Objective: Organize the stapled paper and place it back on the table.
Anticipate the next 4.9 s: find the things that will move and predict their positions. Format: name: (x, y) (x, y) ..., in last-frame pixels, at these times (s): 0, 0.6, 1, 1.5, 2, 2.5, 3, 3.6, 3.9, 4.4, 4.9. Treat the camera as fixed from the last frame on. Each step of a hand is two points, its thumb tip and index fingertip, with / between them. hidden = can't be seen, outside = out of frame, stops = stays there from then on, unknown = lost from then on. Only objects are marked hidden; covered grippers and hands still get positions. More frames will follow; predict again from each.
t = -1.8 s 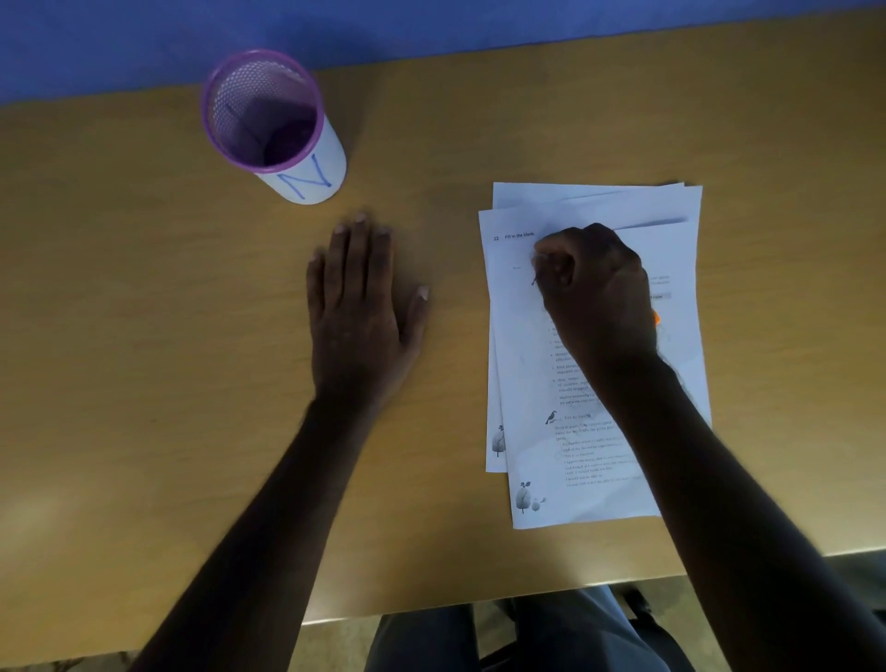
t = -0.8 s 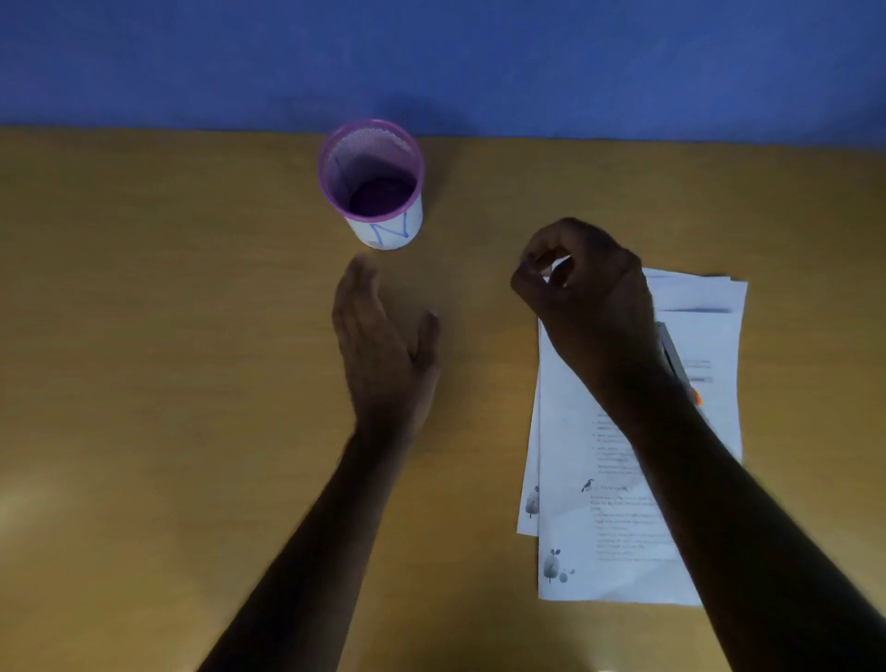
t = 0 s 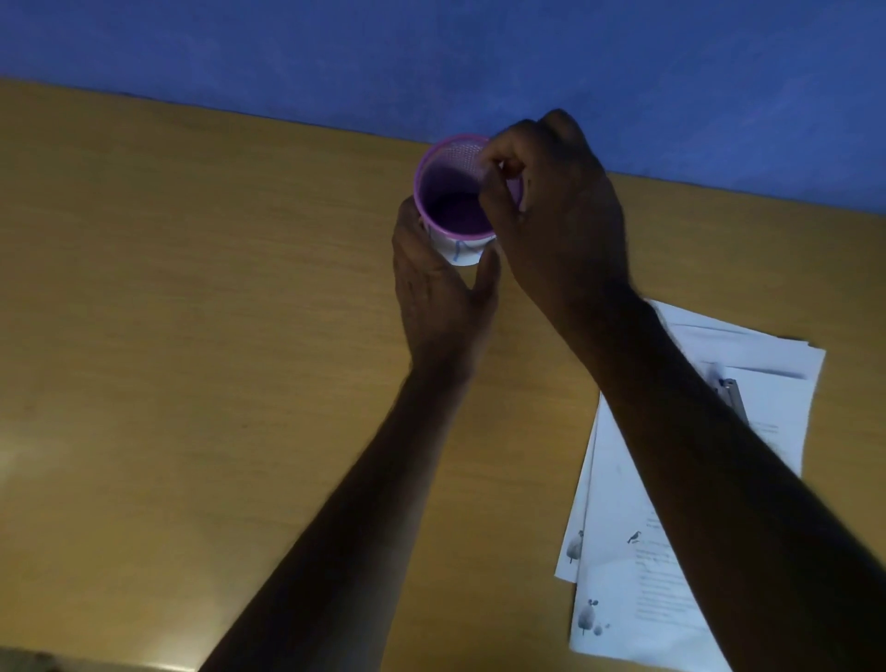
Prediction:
stack of printed white papers: (671, 492) (671, 492) (671, 492) (671, 492) (671, 492) (671, 492) (684, 488) (692, 487) (698, 496) (809, 457) outside
small silver and orange stapler: (734, 402) (747, 419) (759, 429) (883, 270) (871, 263) stops
left hand: (499, 243)/(419, 201) (675, 416)/(651, 352) (667, 417)/(642, 352) (667, 413)/(647, 348) (668, 413)/(647, 349) (670, 413)/(646, 348) (670, 412)/(646, 349) (675, 415)/(651, 350) (679, 402)/(612, 320) (747, 352)/(746, 334) outside
right hand: (496, 169)/(502, 158) (712, 418)/(745, 396) (727, 435)/(752, 422) (872, 292)/(873, 272) (867, 287)/outside (778, 449)/(808, 432) (768, 437)/(804, 419) (793, 431)/(827, 427) (814, 459)/(807, 455) outside outside

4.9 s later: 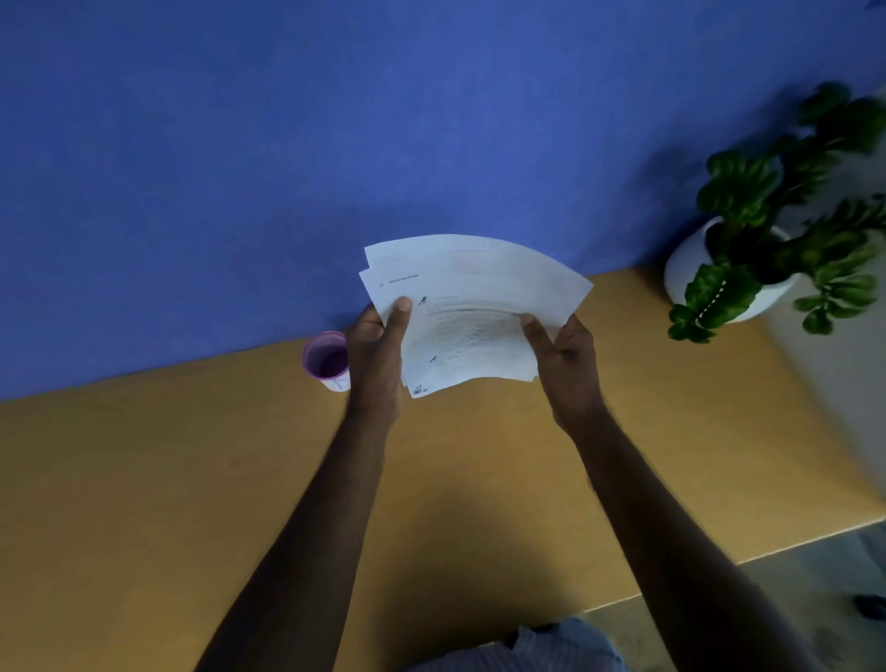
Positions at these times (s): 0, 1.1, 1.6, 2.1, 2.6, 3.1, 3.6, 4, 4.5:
stack of printed white papers: (473, 316) (469, 349) (471, 348) (468, 399) (470, 411) (469, 411) (476, 411) (472, 414) (466, 414)
small silver and orange stapler: (543, 313) (543, 313) (543, 313) (543, 313) (543, 313) (542, 310) (526, 319) (501, 307) (474, 327)
left hand: (406, 303)/(413, 294) (420, 341)/(423, 328) (422, 342)/(425, 330) (418, 363)/(423, 360) (425, 356)/(431, 358) (428, 355)/(417, 368) (440, 351)/(439, 374) stops
right hand: (527, 318)/(523, 302) (513, 343)/(514, 327) (515, 353)/(515, 331) (511, 382)/(512, 379) (528, 370)/(537, 361) (543, 331)/(559, 317) (530, 296)/(539, 304) (482, 305)/(483, 305) (456, 351)/(465, 315)

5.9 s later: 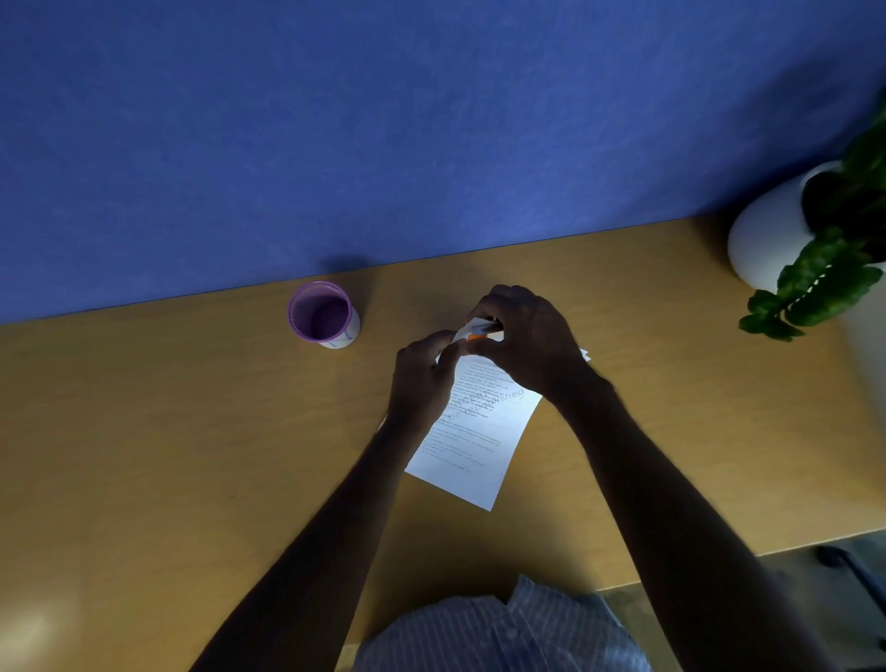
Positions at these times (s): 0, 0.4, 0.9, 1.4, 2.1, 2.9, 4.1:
stack of printed white papers: (480, 413) (480, 411) (474, 396) (473, 391) (475, 392) (455, 385) (455, 387)
small silver and orange stapler: (480, 330) (490, 322) (557, 279) (565, 264) (573, 278) stops
left hand: (461, 339)/(461, 343) (458, 345)/(456, 359) (433, 342)/(440, 354) (432, 338)/(437, 351) (421, 347)/(428, 350) (403, 432)/(409, 444) (409, 455)/(387, 434)
right hand: (462, 340)/(475, 323) (467, 337)/(481, 311) (549, 282)/(557, 275) (576, 273)/(576, 257) (551, 391)/(513, 395) (522, 451)/(514, 437) (519, 449)/(530, 422)

